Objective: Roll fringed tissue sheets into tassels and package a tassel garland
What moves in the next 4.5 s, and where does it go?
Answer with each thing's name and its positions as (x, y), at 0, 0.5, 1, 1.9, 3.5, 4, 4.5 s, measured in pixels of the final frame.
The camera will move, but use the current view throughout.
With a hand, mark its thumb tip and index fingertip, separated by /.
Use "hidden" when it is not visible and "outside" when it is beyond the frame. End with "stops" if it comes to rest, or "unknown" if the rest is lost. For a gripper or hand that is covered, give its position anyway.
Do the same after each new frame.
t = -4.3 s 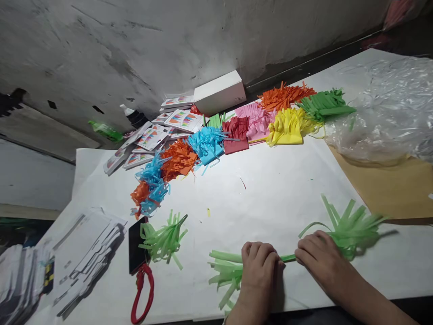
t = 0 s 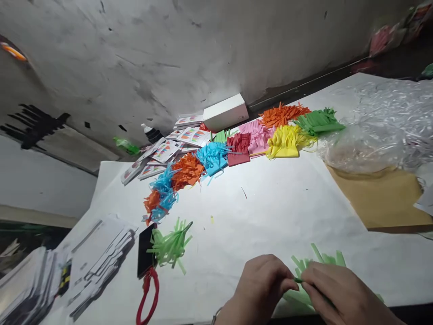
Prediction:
green tissue tassel: (313, 282) (309, 279) (307, 276) (310, 277) hidden hidden (174, 235)
folded stack of yellow fringed tissue: (286, 142) (286, 142) (286, 142) (286, 142) (286, 142) (293, 137) (302, 196)
left hand: (301, 286)/(293, 285) (300, 294)/(293, 296) (299, 288)/(300, 291) (293, 276)/(291, 290) (243, 176)/(247, 171) (287, 133)/(284, 139) (283, 188)/(296, 197)
right hand: (308, 284)/(309, 304) (313, 294)/(320, 317) (308, 291)/(311, 311) (304, 285)/(301, 297) unknown

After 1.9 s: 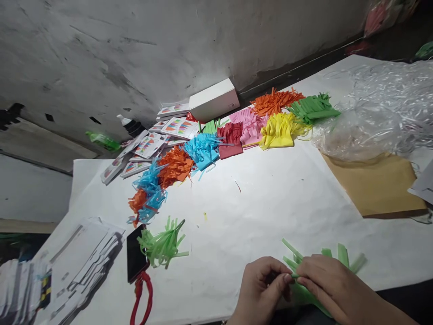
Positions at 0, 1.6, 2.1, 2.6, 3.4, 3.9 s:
green tissue tassel: (311, 275) hidden hidden (158, 242) stops
folded stack of yellow fringed tissue: (279, 130) (279, 130) (288, 126) (299, 192) (294, 223) (295, 224)
left hand: (293, 273)/(290, 285) (236, 169)/(241, 164) (282, 120)/(278, 127) (280, 181)/(293, 189) (274, 220)/(282, 216) (283, 225)/(294, 223)

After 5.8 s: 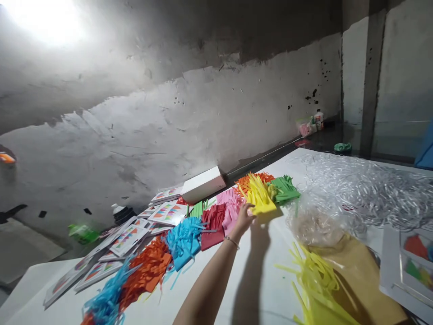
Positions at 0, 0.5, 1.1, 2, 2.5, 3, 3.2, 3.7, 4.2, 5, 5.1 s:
folded stack of yellow fringed tissue: (260, 196) (264, 205) stops
left hand: (256, 202)/(255, 198) outside outside outside outside outside outside outside outside outside outside

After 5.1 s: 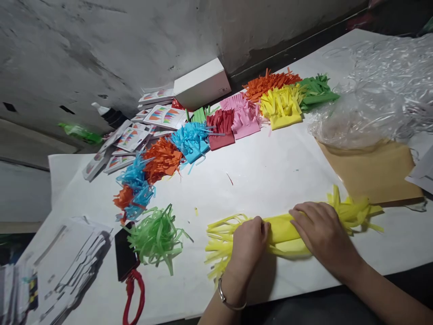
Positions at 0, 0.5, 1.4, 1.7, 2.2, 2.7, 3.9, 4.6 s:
yellow fringed tissue sheet: (284, 246) (288, 257) stops
yellow tissue tassel: (280, 227) (274, 229) (280, 228) (277, 228) (284, 237) (285, 233) (286, 236) (289, 228)
left hand: (264, 224)/(263, 234) (247, 229)/(249, 219) (261, 227)/(261, 237) (267, 233)/(265, 230) (270, 242)/(271, 247) (263, 233)/(266, 238) (268, 237)/(273, 242) (292, 256)/(294, 250)
right hand: (296, 223)/(289, 220) (293, 236)/(285, 236) (297, 221)/(295, 224) (292, 233)/(289, 241) (305, 240)/(292, 238) (301, 228)/(294, 228) (301, 226)/(300, 233) (297, 224)/(287, 228)

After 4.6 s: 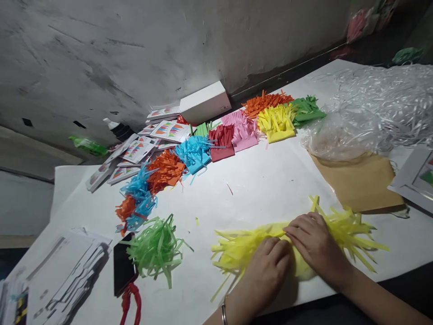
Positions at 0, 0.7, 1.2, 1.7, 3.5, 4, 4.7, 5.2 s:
yellow tissue tassel: (286, 237) (304, 246) (323, 255) (316, 242) hidden hidden (323, 218) (294, 253)
left hand: (290, 265)/(291, 259) (270, 247)/(271, 228) (363, 267)/(334, 266) (349, 243)/(330, 244) (334, 157)/(331, 159) (332, 154)/(336, 154) (336, 182)/(325, 182) (293, 263)/(291, 258)

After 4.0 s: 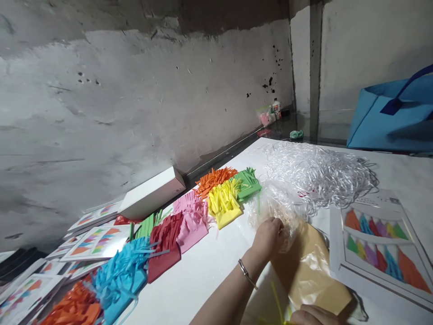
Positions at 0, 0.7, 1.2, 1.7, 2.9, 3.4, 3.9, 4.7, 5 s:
left hand: (281, 233)/(286, 231) outside unknown

